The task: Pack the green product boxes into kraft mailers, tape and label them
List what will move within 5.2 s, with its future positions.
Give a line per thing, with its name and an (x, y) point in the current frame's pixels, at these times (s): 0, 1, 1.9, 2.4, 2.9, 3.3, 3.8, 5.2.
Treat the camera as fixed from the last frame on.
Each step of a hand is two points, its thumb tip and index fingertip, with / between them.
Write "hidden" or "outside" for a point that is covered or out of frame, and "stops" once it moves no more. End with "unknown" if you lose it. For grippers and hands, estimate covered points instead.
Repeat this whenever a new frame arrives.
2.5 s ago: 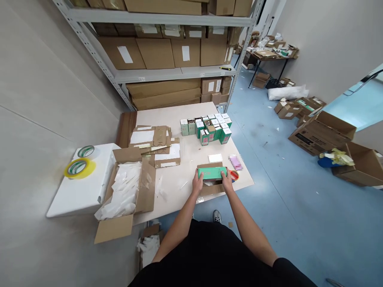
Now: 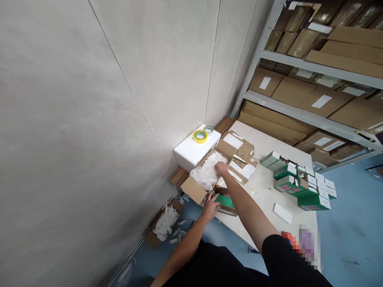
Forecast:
kraft mailer box: (226, 202) (264, 213) (267, 223) (268, 218) (262, 215) (261, 216) (263, 217) (271, 225)
white paper filler piece: (216, 167) (258, 209) (256, 213) (256, 213) (256, 213) (256, 213) (256, 213) hidden
left hand: (219, 207)/(222, 208) (248, 217)/(250, 218) (244, 216)/(243, 209) (249, 209)/(249, 203) (248, 210)/(253, 207) (249, 208)/(250, 211) (252, 208)/(259, 204) (259, 226)/(259, 216)
right hand: (216, 169)/(213, 168) (266, 216)/(263, 208) (272, 240)/(269, 230) (274, 228)/(270, 229) (265, 233)/(266, 223) (253, 238)/(257, 223) (255, 240)/(258, 222) (289, 250)/(289, 248)

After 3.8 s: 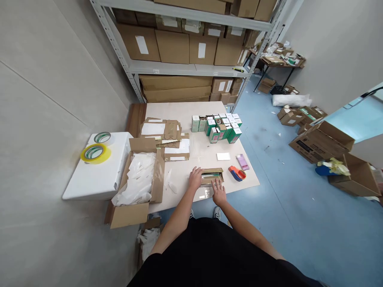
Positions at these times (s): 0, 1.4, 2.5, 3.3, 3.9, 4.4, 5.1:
kraft mailer box: (210, 177) (217, 176) hidden (224, 178) stops
orange and blue tape dispenser: (237, 173) (238, 175) (227, 172) (227, 173) (226, 171) (226, 171) (225, 168)
left hand: (201, 177)/(204, 169) (214, 182)/(211, 175) unknown
right hand: (216, 195)/(212, 181) (237, 178)/(237, 177) (230, 178)/(229, 176) (231, 178)/(229, 176) (231, 172)/(229, 172) (230, 171)/(227, 170) (229, 170)/(227, 169)

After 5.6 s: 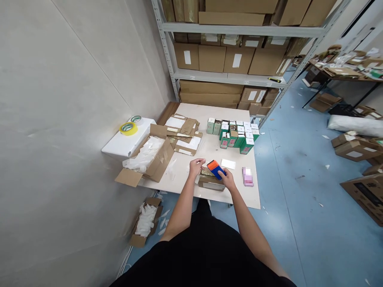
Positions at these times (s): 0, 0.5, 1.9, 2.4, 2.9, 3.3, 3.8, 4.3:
orange and blue tape dispenser: (216, 169) (216, 171) (216, 179) (214, 178) (214, 176) (233, 180) (237, 183) (232, 181)
right hand: (219, 171)/(219, 173) (219, 172)/(221, 174) (218, 178)/(220, 179) (216, 177)/(219, 178) (215, 176)/(219, 177) (234, 180)/(238, 181) (238, 183)/(242, 184) (234, 181)/(238, 183)

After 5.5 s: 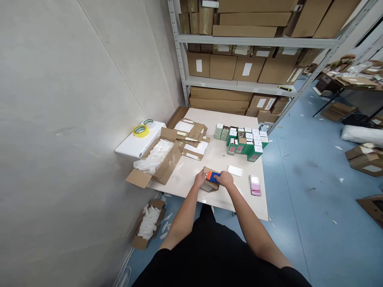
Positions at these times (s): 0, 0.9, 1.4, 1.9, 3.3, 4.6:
kraft mailer box: (209, 181) (223, 182) (211, 179) (215, 183) hidden (209, 176)
orange and blue tape dispenser: (213, 177) (244, 189) (217, 176) (214, 179) (227, 183) (231, 179)
left hand: (206, 172)/(208, 175) (218, 174)/(219, 176) (205, 165)/(204, 165) (209, 173)/(209, 173) unknown
right hand: (216, 176)/(221, 177) (246, 189)/(251, 192) (219, 175)/(223, 179) (215, 177)/(220, 177) (230, 181)/(235, 185) (231, 177)/(236, 177)

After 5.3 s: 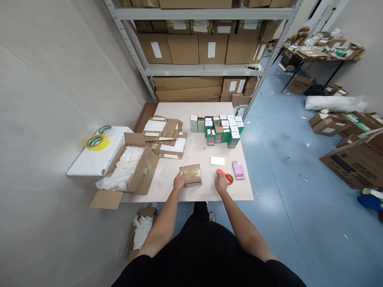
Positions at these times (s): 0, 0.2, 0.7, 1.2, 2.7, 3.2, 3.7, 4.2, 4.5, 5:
kraft mailer box: (190, 175) (189, 173) (195, 168) (193, 163) stops
white shipping label: hidden hidden hidden hidden (221, 155) (220, 153) (214, 151) (206, 153) (177, 143) (156, 143)
stack of white labels: (217, 161) (217, 161) (217, 161) (217, 161) (222, 160) (228, 155) (238, 154) (218, 157) (218, 162) (218, 162)
left hand: (184, 171)/(184, 172) (184, 172)/(184, 172) (190, 176)/(182, 164) (184, 163)/(183, 153) (215, 156)/(219, 151) (220, 150)/(218, 151) (212, 142)/(210, 143) (199, 145)/(202, 149) (178, 152)/(179, 153) (155, 151)/(158, 152)
right hand: (217, 178)/(217, 173) (198, 175)/(198, 173) (206, 168)/(204, 168) (204, 162)/(207, 155) (226, 155)/(228, 159) (234, 150)/(236, 155) (244, 149)/(243, 152) (211, 152)/(213, 152) (183, 148)/(185, 148) (167, 154)/(169, 155)

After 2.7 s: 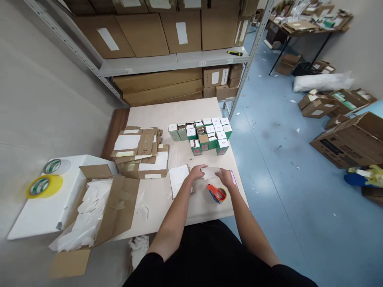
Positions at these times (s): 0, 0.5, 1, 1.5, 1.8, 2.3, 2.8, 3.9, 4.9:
white shipping label: (210, 172) (207, 175) (201, 175) (191, 182) (149, 183) (117, 193) (120, 195) (141, 185) outside
stack of white labels: (212, 173) (218, 168) (230, 165) (208, 172) (209, 177) stops
label backing paper: hidden hidden hidden hidden hidden hidden hidden (157, 186) (73, 270)
left hand: (204, 174)/(207, 167) (208, 172)/(206, 171) (196, 165)/(195, 165) (181, 173)/(186, 173) (151, 194)/(156, 191) (117, 206)/(125, 200) (130, 199)/(128, 187) (137, 191)/(142, 198) outside
right hand: (215, 172)/(219, 176) (224, 171)/(227, 175) (235, 171)/(234, 170) (196, 184)/(199, 181) (157, 191)/(161, 186) (134, 208)/(138, 205) (133, 207)/(139, 204) (166, 184)/(169, 184) (75, 267)/(90, 254)

